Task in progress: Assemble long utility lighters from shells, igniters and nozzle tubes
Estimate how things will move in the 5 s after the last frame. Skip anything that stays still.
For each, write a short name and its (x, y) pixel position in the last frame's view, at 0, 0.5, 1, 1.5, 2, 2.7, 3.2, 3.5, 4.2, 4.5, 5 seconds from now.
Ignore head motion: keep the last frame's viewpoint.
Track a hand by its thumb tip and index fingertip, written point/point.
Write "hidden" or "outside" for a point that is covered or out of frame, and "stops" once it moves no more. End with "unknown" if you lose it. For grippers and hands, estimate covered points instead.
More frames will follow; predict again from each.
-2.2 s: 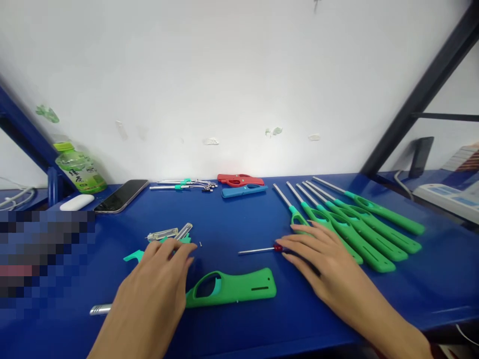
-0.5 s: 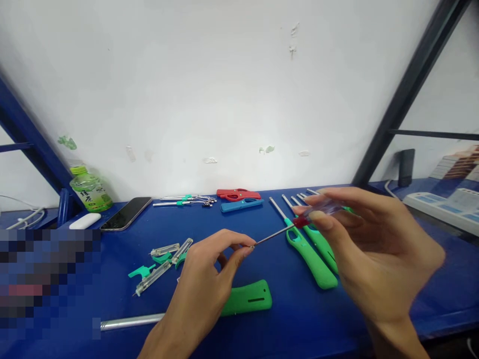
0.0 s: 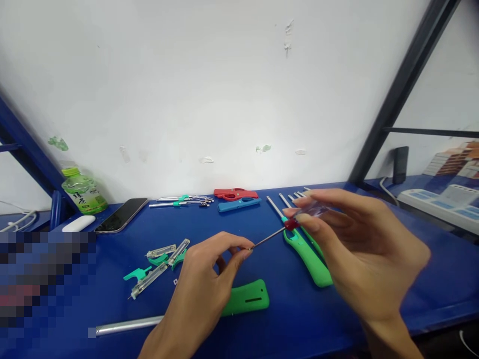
small screwdriver with red and purple handle: (288, 225) (289, 226) (289, 227) (290, 227) (294, 226) (293, 231) (268, 252) (265, 254) (268, 261) stops
green utility lighter: (232, 301) (232, 301) (232, 301) (232, 301) (232, 301) (232, 301) (232, 301) (232, 301) (232, 301) (232, 301) (242, 295)
tiny screw: (252, 248) (254, 247) (255, 248) (256, 248) (257, 251) (263, 260) hidden hidden hidden hidden hidden
left hand: (245, 248)/(256, 252) (247, 248)/(259, 252) (248, 249)/(259, 253) (249, 250)/(262, 250) (251, 250)/(268, 247) (258, 260)/(264, 229) (257, 285)/(266, 281) (257, 284)/(263, 287) (266, 274)/(272, 271) (267, 269)/(274, 287) (244, 308)/(258, 288)
right hand: (300, 216)/(317, 193) (300, 217)/(316, 192) (302, 217)/(315, 192) (303, 219)/(320, 195) (306, 217)/(325, 193) (296, 219)/(308, 191) (263, 239)/(255, 226) (262, 245)/(254, 232) (270, 246)/(252, 246) (270, 248)/(242, 236) (276, 246)/(242, 237)

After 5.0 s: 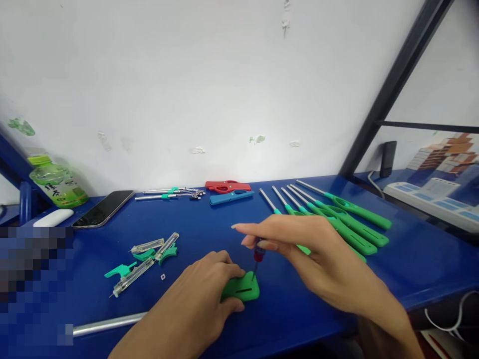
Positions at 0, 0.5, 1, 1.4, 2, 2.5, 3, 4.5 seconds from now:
small screwdriver with red and purple handle: (258, 257) (258, 257) (259, 259) (259, 257) (260, 255) (258, 258) (265, 246) (257, 257)
green utility lighter: (232, 289) (231, 289) (229, 291) (247, 275) (242, 278) (240, 279) (243, 278) (227, 290)
left hand: (234, 300)/(249, 280) (239, 303)/(248, 278) (235, 310)/(242, 278) (245, 288)/(239, 276) (244, 296)/(242, 279) (245, 295)/(243, 280) (249, 291)/(241, 278) (240, 310)/(241, 283)
right hand: (267, 239)/(232, 230) (255, 241)/(239, 241) (248, 245)/(237, 245) (247, 243)/(230, 243) (251, 253)/(234, 237) (252, 255)/(232, 234) (244, 261)/(257, 255) (264, 244)/(232, 233)

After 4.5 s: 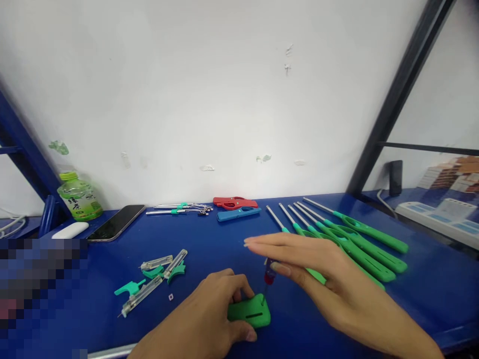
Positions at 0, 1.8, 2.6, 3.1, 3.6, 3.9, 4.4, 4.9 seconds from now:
small screwdriver with red and purple handle: (269, 278) (355, 214) (339, 209) (250, 265) (231, 262) stops
green utility lighter: (238, 313) hidden (306, 252) (287, 265) stops
blue shell half with green switch: (239, 213) (239, 213) (239, 213) (239, 213) (239, 213) (224, 216) (226, 226) (208, 338)
blue lighter shell half: (239, 216) (239, 216) (239, 216) (239, 216) (239, 216) (223, 219) (224, 230) (202, 349)
right hand: (276, 264)/(245, 251) (377, 199)/(376, 199) (348, 202)/(345, 201) (266, 261)/(258, 268) (235, 232)/(228, 228) (217, 219)/(217, 212) (231, 232)/(216, 229) unknown

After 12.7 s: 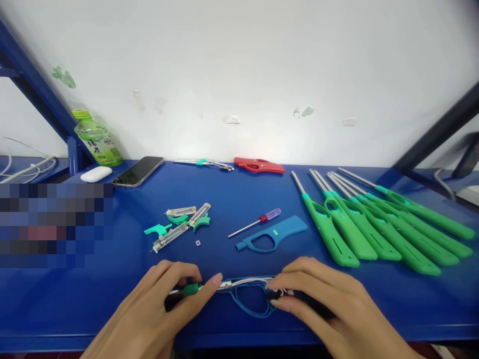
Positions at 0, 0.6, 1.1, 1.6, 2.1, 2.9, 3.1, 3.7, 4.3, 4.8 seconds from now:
blue lighter shell half: (254, 295) (255, 296) (258, 294) (258, 294) (260, 294) (271, 296) (272, 297) stops
metal nozzle tube with teal collar and wired igniter: (206, 287) (206, 287) (210, 285) (208, 288) (209, 287) (219, 282) (218, 282) (226, 282) (221, 278) (222, 277)
teal plastic trigger: (202, 222) (202, 222) (202, 222) (202, 222) (205, 222) (257, 293) (259, 293) (265, 295) (263, 290) (263, 289)
right hand: (277, 297)/(267, 293) (278, 297)/(268, 294) (285, 295)/(276, 291) (284, 298)/(279, 295) (284, 295)/(277, 292) (290, 295)/(277, 297) (291, 296)/(278, 298) (291, 296)/(287, 303) (291, 298)/(283, 298) (289, 298)/(281, 297)

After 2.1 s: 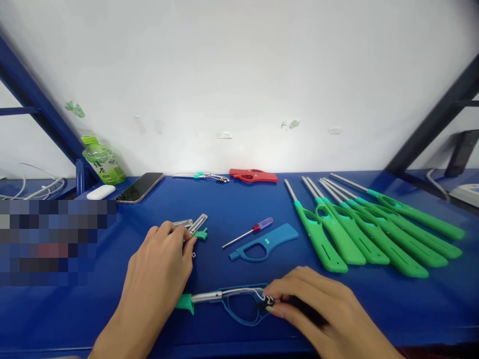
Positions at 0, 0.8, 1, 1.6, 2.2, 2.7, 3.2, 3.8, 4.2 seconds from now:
blue lighter shell half: (249, 303) (260, 305) (261, 306) (264, 307) stops
metal nozzle tube with teal collar and wired igniter: (202, 297) (211, 292) (210, 292) (218, 292) (213, 288) (214, 288) (214, 288) (181, 291) (180, 294)
teal plastic trigger: (201, 234) (247, 302) (248, 301) (255, 304) (253, 299) stops
left hand: (188, 237)/(187, 242) (224, 294)/(232, 304) (222, 293)/(236, 304) (227, 297)/(240, 301) (215, 291)/(241, 289) (218, 292)/(239, 292) (212, 296)/(239, 288) (236, 317)/(243, 302) (236, 319)/(244, 302)
right hand: (272, 304)/(265, 301) (278, 303)/(264, 305) (278, 304)/(265, 306) (277, 304)/(272, 310) (278, 305)/(269, 306) (276, 305)/(268, 305) (276, 307)/(270, 309) (274, 305)/(272, 311) (278, 301)/(275, 310)

